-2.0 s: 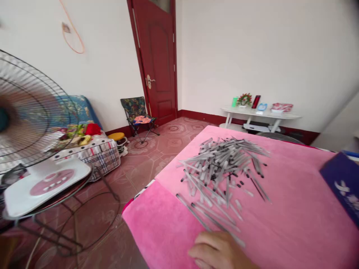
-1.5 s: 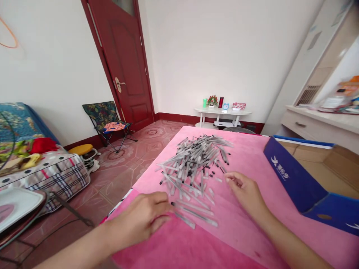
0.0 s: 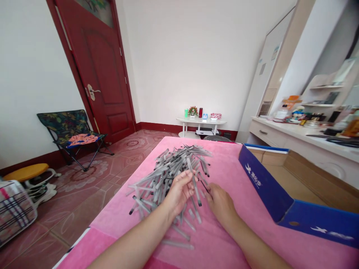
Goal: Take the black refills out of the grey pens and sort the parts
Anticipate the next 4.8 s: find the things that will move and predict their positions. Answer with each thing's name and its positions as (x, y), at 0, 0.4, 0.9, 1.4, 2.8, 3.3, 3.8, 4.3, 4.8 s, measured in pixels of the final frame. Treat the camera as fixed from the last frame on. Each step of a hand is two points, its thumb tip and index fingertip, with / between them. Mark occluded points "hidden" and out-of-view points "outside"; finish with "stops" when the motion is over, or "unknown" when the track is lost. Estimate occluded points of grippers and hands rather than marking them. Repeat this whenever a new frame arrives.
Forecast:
translucent grey pen barrel: (194, 182) (193, 188) (196, 189) (200, 209) (188, 176) (189, 171) (192, 169) (168, 158) (201, 193)
black pen refill: (205, 187) (212, 199) (215, 214) stops
small black pen tip: (200, 204) (199, 211) (206, 210) (192, 234) hidden hidden hidden hidden (214, 176)
left hand: (192, 175)/(196, 172) (191, 180)/(194, 178) (192, 181)/(195, 181) (206, 198)/(209, 202) (192, 176)/(195, 177) (195, 172)/(197, 173) (197, 173)/(200, 175) (172, 157)/(173, 157) (202, 190)/(206, 199)
right hand: (209, 193)/(208, 193) (218, 199)/(221, 205) (204, 186)/(206, 196) (210, 179)/(210, 182) (201, 184)/(203, 194) (204, 181)/(205, 192) (202, 185)/(198, 198) (198, 201)/(204, 214) (222, 172)/(218, 182)

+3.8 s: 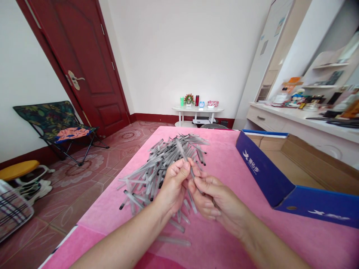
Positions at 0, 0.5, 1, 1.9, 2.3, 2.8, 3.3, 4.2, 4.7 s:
translucent grey pen barrel: (186, 159) (159, 148) (196, 183) (184, 169) stops
small black pen tip: hidden hidden (210, 165) (204, 173) (202, 175) (201, 175) (202, 175) (202, 178) (234, 186)
left hand: (190, 163)/(194, 166) (162, 146)/(164, 147) (197, 181)/(201, 191) (195, 170)/(201, 171) (190, 168)/(196, 172) stops
right hand: (196, 176)/(192, 191) (192, 194)/(199, 207) (219, 160)/(215, 171) (207, 170)/(213, 185) (203, 177)/(203, 181) (202, 175)/(205, 189) (202, 175)/(203, 185) (200, 180)/(202, 179) (241, 188)/(235, 192)

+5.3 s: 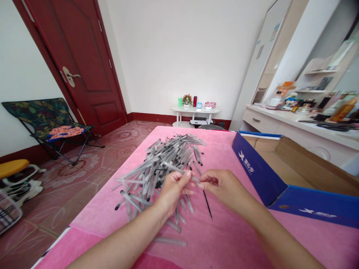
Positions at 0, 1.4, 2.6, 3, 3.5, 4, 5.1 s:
translucent grey pen barrel: (181, 171) (171, 161) (198, 178) (216, 169) (215, 175) (206, 174) (192, 191)
left hand: (191, 173)/(195, 175) (180, 162)/(184, 165) (204, 186)/(207, 178) (207, 194)/(212, 187) (193, 201)/(204, 184) (191, 191)/(190, 182) (180, 195)/(184, 179)
right hand: (202, 183)/(202, 186) (236, 209)/(235, 216) (198, 180)/(199, 186) (218, 172)/(219, 176) (217, 177)/(217, 179) (210, 182)/(211, 183) (197, 196)/(199, 204)

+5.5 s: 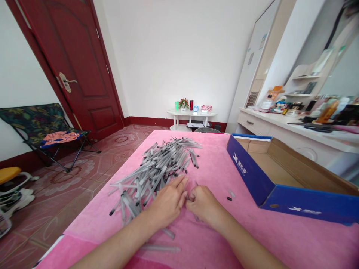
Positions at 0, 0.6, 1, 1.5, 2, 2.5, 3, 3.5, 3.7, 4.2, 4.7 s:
translucent grey pen barrel: (192, 204) (233, 172) (238, 177) (245, 185) stops
translucent grey pen barrel: hidden hidden hidden hidden hidden hidden hidden (182, 198) (182, 197) (180, 194) (186, 191)
left hand: (184, 194)/(191, 179) (186, 201)/(190, 184) (185, 202)/(189, 184) (186, 203)/(190, 185) (186, 202)/(190, 185) (186, 203)/(190, 186) (186, 202)/(190, 186) (178, 198)/(190, 189) (174, 195)/(186, 188) (166, 185)/(176, 182) (174, 183)/(179, 176)
right hand: (190, 199)/(193, 209) (235, 177)/(231, 164) (241, 179)/(238, 180) (251, 151)/(256, 152) (260, 179)/(260, 167) (251, 175)/(250, 158) (230, 186)/(235, 176) (236, 189)/(231, 188) (239, 189)/(232, 185) (199, 190)/(194, 191) (188, 198)/(185, 197)

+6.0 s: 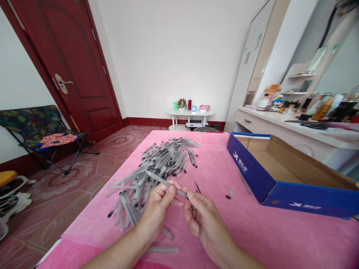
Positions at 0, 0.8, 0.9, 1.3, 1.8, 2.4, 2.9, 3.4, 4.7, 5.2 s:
translucent grey pen barrel: (167, 184) (183, 165) (187, 163) (182, 166) (181, 167) (181, 167) (183, 171) (182, 169) (179, 167) (179, 168)
small black pen tip: (187, 196) (200, 181) (200, 179) (197, 180) (193, 181) (194, 182) (196, 185) (194, 183) stops
left hand: (176, 187)/(180, 188) (191, 168)/(195, 171) (194, 165)/(197, 170) (190, 168)/(194, 174) (186, 167)/(189, 172) (185, 165)/(189, 170) (188, 168)/(189, 174) (186, 168)/(188, 173) (183, 167)/(185, 169) (183, 167)/(184, 169)
right hand: (191, 191)/(188, 209) (201, 175)/(196, 191) (202, 174)/(199, 189) (196, 183)/(199, 192) (194, 178)/(196, 196) (197, 177)/(193, 193) (195, 188)/(198, 196) (194, 184)/(196, 198) (193, 183)/(193, 189) (194, 181)/(192, 189)

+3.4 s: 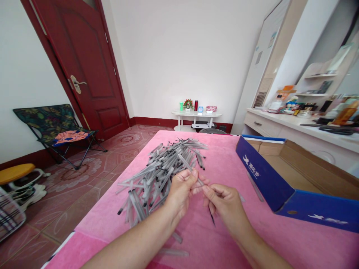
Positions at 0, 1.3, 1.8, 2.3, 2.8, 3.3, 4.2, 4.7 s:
translucent grey pen barrel: (192, 171) (189, 169) (189, 170) (189, 170) (187, 170) (184, 170) (169, 159) (189, 170)
black pen refill: hidden hidden hidden hidden hidden (200, 183) (206, 189) (207, 206)
small black pen tip: (204, 187) (204, 185) (203, 185) (202, 186) (203, 187) (218, 182) hidden hidden
left hand: (197, 171)/(199, 176) (194, 169)/(195, 172) (194, 170)/(194, 171) (194, 170)/(194, 172) (191, 168)/(192, 171) (188, 165)/(188, 168) (173, 156)/(175, 158) (193, 169)/(195, 171)
right hand: (204, 187)/(206, 202) (204, 186)/(203, 193) (205, 184)/(202, 192) (203, 188)/(202, 193) (204, 188)/(206, 193) (220, 183)/(216, 184) (223, 204)/(227, 211) (209, 191)/(218, 203)

